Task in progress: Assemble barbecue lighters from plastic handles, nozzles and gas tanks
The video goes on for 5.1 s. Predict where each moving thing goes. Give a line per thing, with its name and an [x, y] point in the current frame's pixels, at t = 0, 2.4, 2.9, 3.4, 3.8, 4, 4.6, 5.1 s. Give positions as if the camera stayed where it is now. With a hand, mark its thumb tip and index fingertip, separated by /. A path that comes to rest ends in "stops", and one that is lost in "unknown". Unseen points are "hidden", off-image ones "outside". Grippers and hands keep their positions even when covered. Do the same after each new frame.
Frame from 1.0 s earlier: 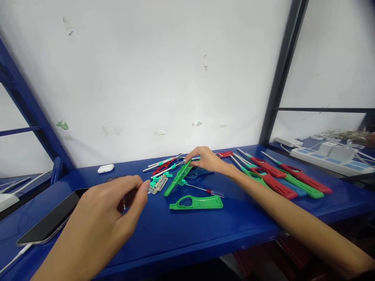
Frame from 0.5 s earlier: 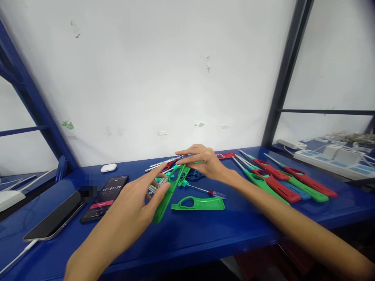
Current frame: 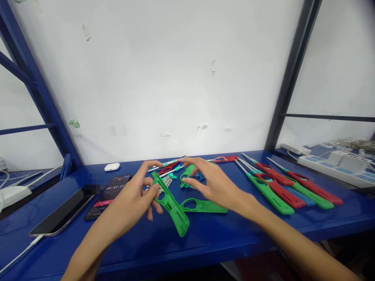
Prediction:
green plastic lighter handle half: [171, 206] [194, 218] stops
metal nozzle tube with teal collar: hidden [176, 154] [169, 160] [172, 162] [172, 184] [169, 186] [154, 212] [156, 215]
right hand: [185, 181]/[179, 166] [193, 147]/[191, 145] [190, 149]/[188, 149] [192, 153]/[193, 156] [196, 176]/[190, 176] [188, 187]/[181, 172] [201, 222]/[194, 198] [203, 221]/[198, 211]

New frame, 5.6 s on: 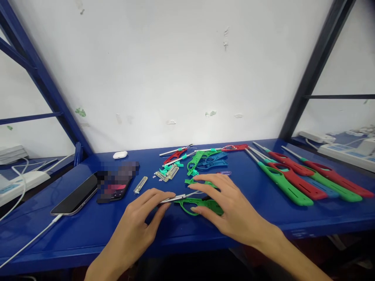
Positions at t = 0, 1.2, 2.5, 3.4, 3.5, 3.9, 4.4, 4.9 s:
metal nozzle tube with teal collar: [163, 201] [159, 203] [154, 206] stops
left hand: [168, 203]/[176, 198] [164, 200]/[175, 199] [174, 205]/[183, 199] [174, 206]/[185, 202] stops
right hand: [196, 207]/[190, 188] [190, 219]/[185, 203] [207, 203]/[207, 201] [209, 203]/[206, 207] [209, 201]/[208, 207] [210, 202]/[208, 205] [207, 209]/[209, 210] [208, 211]/[206, 213]

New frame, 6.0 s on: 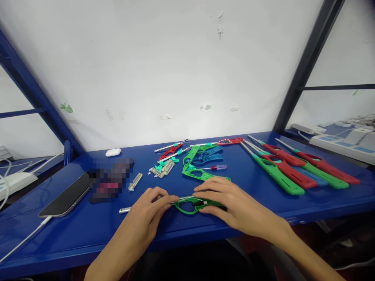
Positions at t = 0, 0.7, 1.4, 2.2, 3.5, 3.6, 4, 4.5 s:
left hand: [167, 204]/[182, 199] [167, 204]/[183, 199] [166, 203]/[183, 198] [167, 203]/[182, 198] [169, 203]/[181, 198] [169, 203]/[179, 195] [156, 168]/[158, 166] [162, 164]/[157, 166]
right hand: [201, 212]/[192, 198] [201, 211]/[196, 201] [200, 210]/[198, 202] [200, 209]/[199, 201] [201, 208]/[198, 198] [201, 205]/[201, 199] [202, 203]/[204, 203] [202, 203]/[204, 203]

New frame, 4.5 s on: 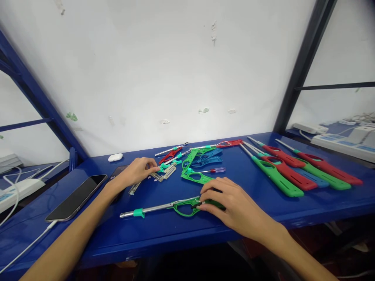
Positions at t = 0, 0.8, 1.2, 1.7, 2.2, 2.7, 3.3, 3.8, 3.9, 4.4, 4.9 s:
small teal plastic trigger: [161, 168] [151, 160] [165, 178] [182, 201] [189, 205] [191, 205] [192, 208] [191, 205] stops
left hand: [162, 168]/[157, 170] [154, 160]/[158, 155] [171, 185]/[174, 181] [176, 198]/[182, 200] [182, 202]/[189, 202] [183, 201]/[190, 201] [178, 203]/[191, 202] stops

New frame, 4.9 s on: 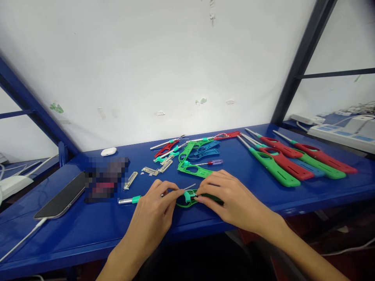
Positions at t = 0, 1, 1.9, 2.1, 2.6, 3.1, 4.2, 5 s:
left hand: [174, 194]/[187, 192] [180, 196]/[189, 192] [178, 197]/[186, 194] [178, 197]/[186, 194] [177, 197]/[190, 192] [176, 199]/[193, 195] [186, 206]/[190, 199] [186, 207]/[191, 200]
right hand: [198, 198]/[197, 198] [197, 202]/[190, 197] [198, 202]/[189, 198] [197, 201]/[188, 197] [199, 202]/[189, 198] [199, 198]/[190, 197] [200, 197]/[199, 203] [198, 195]/[202, 202]

